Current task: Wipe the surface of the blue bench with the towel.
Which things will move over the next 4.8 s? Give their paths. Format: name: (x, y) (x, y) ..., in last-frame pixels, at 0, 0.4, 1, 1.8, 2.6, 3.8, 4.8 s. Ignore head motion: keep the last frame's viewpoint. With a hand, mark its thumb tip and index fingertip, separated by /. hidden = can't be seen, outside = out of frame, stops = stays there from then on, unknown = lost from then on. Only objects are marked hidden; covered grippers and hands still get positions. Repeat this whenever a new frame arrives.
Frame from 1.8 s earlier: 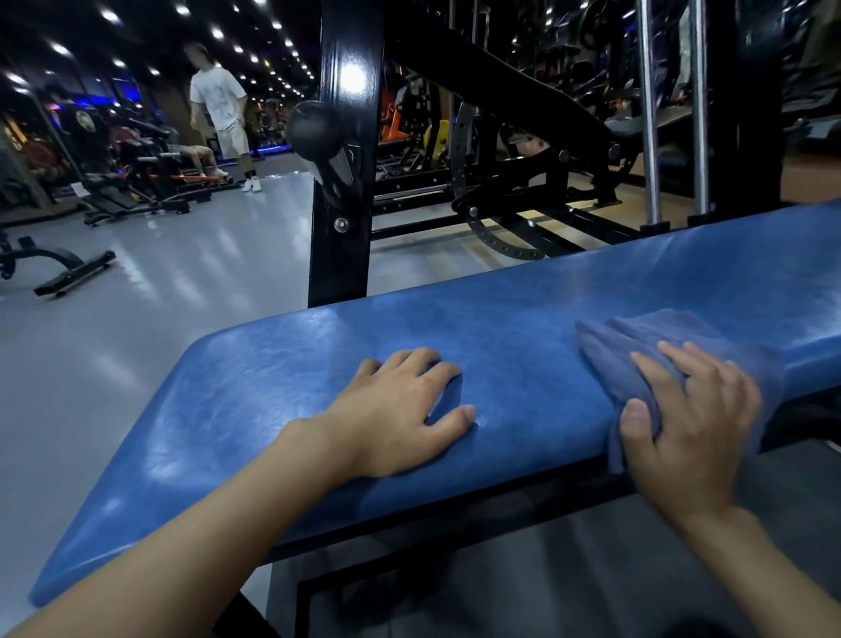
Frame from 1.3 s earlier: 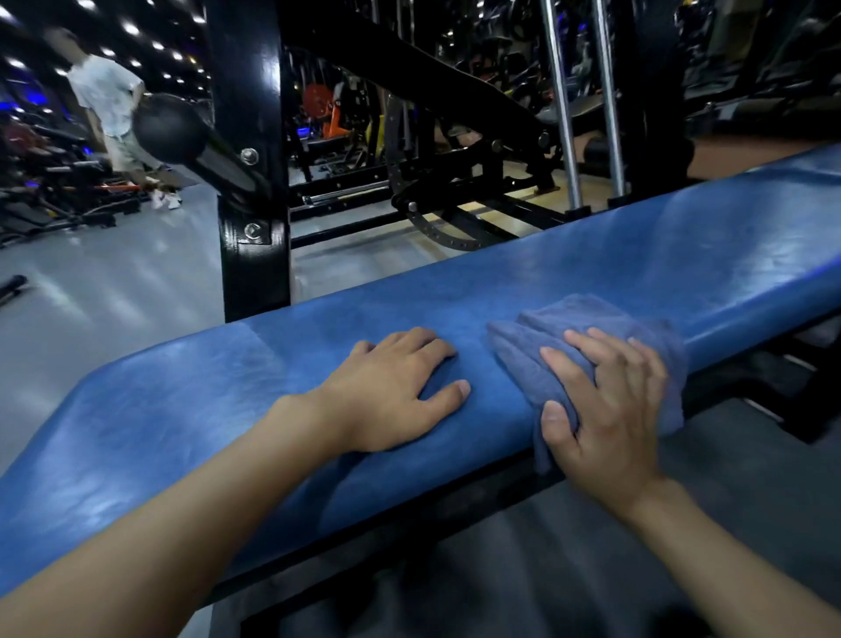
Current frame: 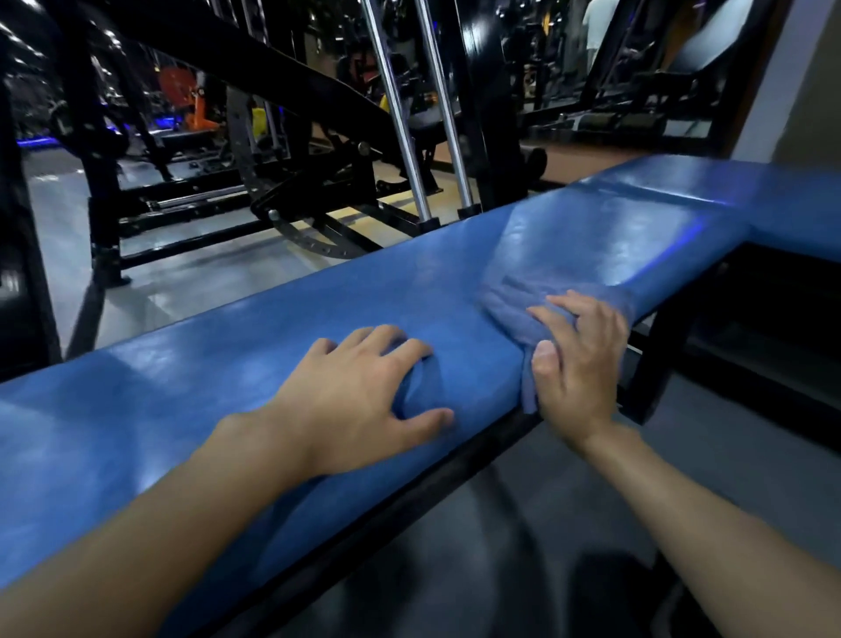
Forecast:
purple-blue towel: (555, 322) (567, 314) (634, 273) (680, 243) (678, 217) (528, 198) (486, 217)
left hand: (453, 413)/(434, 349) (498, 391)/(460, 341) (584, 341)/(535, 302) (659, 279)/(616, 252) (665, 255)/(625, 239) (498, 220)/(458, 218) (486, 190)/(472, 194)
right hand: (541, 334)/(532, 311) (557, 330)/(546, 304) (621, 285)/(608, 265) (672, 259)/(659, 241) (653, 208)/(644, 196) (507, 185)/(500, 208) (507, 220)/(482, 205)

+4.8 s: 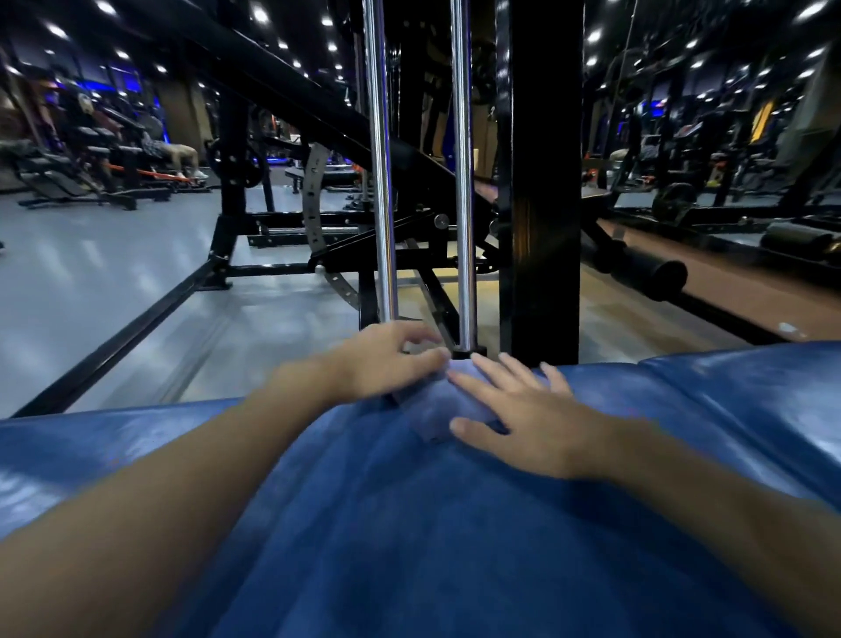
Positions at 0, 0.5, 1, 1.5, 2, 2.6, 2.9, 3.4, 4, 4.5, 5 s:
purple-blue towel: (440, 395) (396, 406) (392, 406) (354, 412) (317, 416) (265, 417) (157, 430) (150, 427) (24, 441) outside outside
left hand: (450, 353)/(443, 345) (423, 398)/(415, 366) (422, 402)/(416, 362) (395, 397)/(382, 370) (342, 401)/(345, 371) (285, 413)/(306, 378) (171, 420)/(210, 387) (155, 420)/(202, 390) (36, 431)/(89, 403) outside/(16, 418) outside
right hand: (454, 424)/(450, 368) (471, 423)/(495, 362) (422, 423)/(463, 365) (380, 443)/(430, 376) (385, 445)/(439, 388) (260, 461)/(336, 385) (206, 452)/(284, 396) (142, 472)/(258, 389) (13, 477)/(144, 396) outside/(21, 399) outside

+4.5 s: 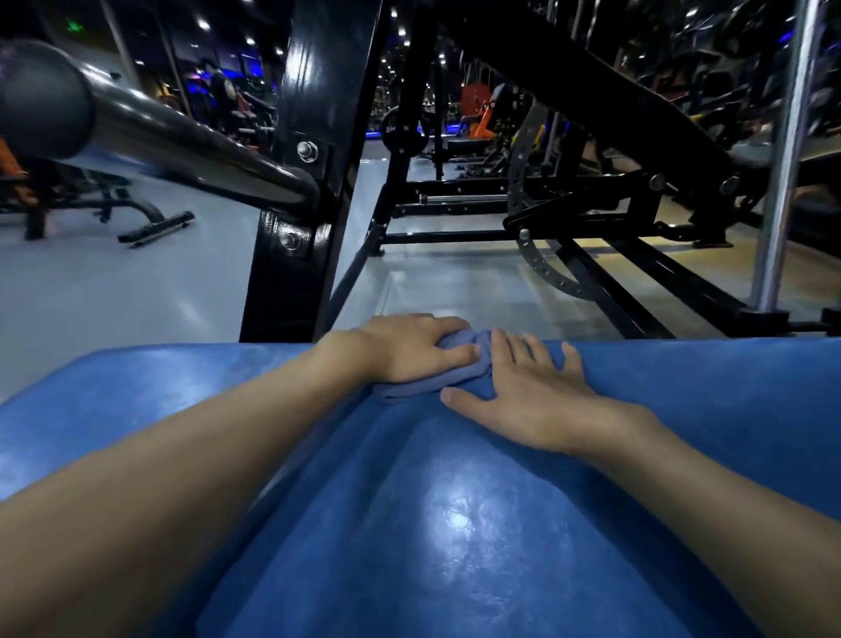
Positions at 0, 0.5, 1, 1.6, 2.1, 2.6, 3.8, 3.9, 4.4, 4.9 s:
purple-blue towel: (434, 364) (344, 361) (295, 362) (200, 360) (171, 358) (60, 396) outside outside outside hidden
left hand: (480, 346)/(473, 342) (369, 346)/(375, 331) (315, 350)/(326, 336) (223, 343)/(240, 338) (188, 334)/(201, 339) (70, 373)/(64, 368) outside outside unknown
right hand: (442, 389)/(489, 325) (420, 382)/(458, 324) (340, 398)/(405, 342) (252, 406)/(319, 341) (158, 430)/(229, 371) (71, 463)/(154, 393) outside/(13, 533) outside unknown

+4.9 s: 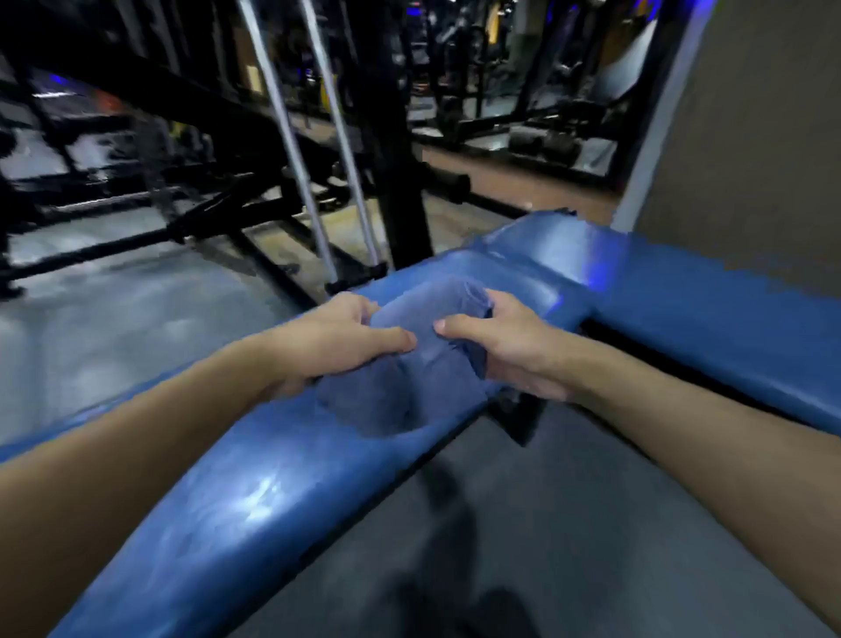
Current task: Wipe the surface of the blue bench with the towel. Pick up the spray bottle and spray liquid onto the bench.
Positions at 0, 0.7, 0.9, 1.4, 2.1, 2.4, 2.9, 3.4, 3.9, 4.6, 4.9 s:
purple-blue towel: (411, 353) outside outside outside outside outside outside outside (800, 327) (678, 290) (660, 287)
green spray bottle with grey trigger: hidden hidden hidden outside outside outside outside outside outside outside (829, 358)
left hand: (413, 341)/(403, 357) outside outside outside outside outside outside outside (823, 340)/(831, 325) (695, 300)/(698, 284) (678, 295)/(678, 280)
right hand: (439, 333)/(429, 319) outside outside outside outside outside outside outside outside (836, 359)/(840, 352) (815, 346)/(824, 335)

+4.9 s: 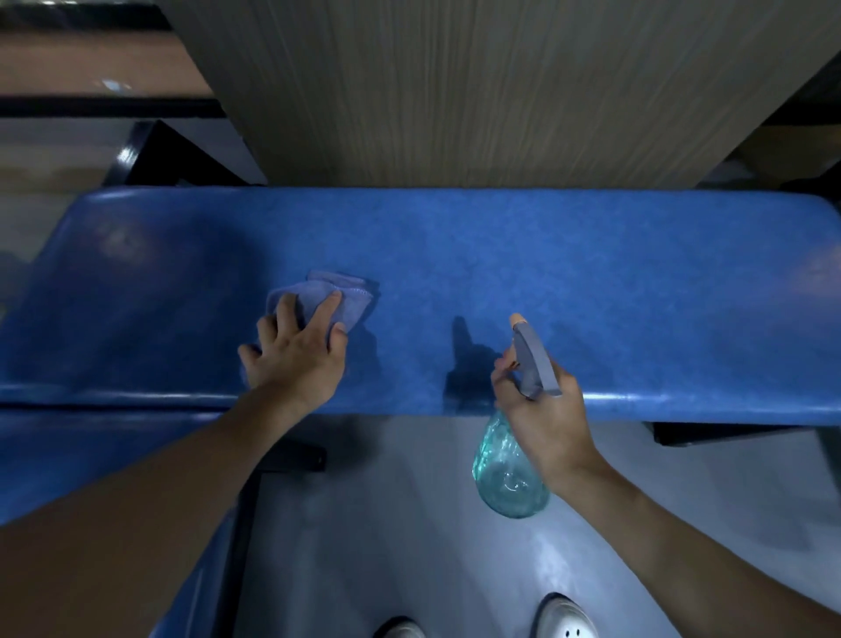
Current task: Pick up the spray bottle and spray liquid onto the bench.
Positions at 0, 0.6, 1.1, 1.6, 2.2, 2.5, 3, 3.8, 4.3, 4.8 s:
purple-blue towel: (311, 320) (217, 362) (143, 407) (78, 466) outside outside outside outside hidden hidden
green spray bottle with grey trigger: (515, 438) (397, 455) (296, 451) (208, 494) outside outside outside hidden hidden hidden
left hand: (338, 323)/(329, 286) (244, 380)/(234, 342) (169, 413)/(155, 376) (106, 475)/(85, 435) outside outside outside outside unknown
right hand: (496, 369)/(498, 356) (382, 380)/(378, 367) (299, 378)/(303, 377) (200, 426)/(200, 411) (121, 630)/outside outside outside outside unknown

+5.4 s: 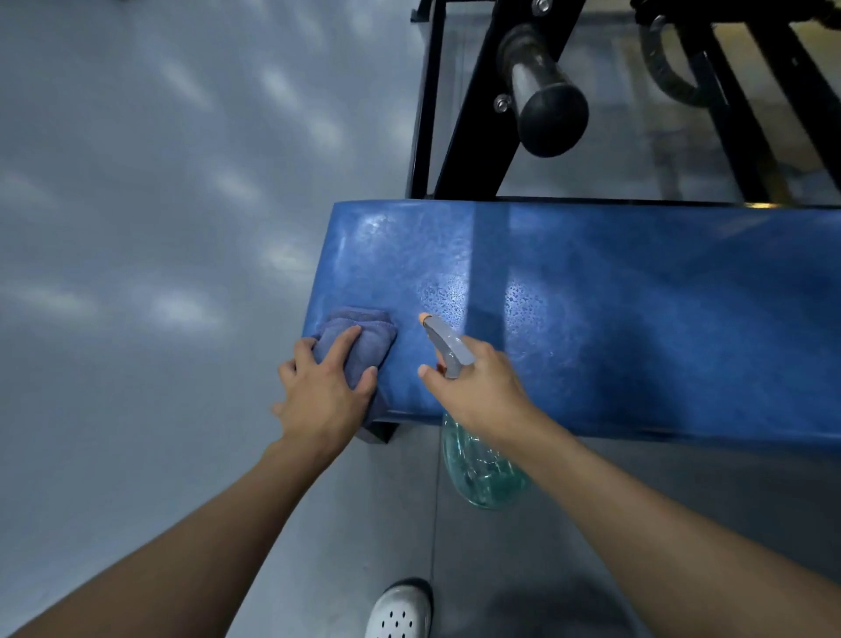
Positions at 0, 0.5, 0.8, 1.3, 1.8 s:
purple-blue towel: (352, 351) (570, 341) outside hidden hidden
green spray bottle with grey trigger: (478, 431) (735, 449) outside hidden hidden
left hand: (369, 366)/(355, 330) (582, 340)/(573, 294) outside unknown
right hand: (422, 361)/(447, 371) (700, 362)/(706, 368) outside unknown

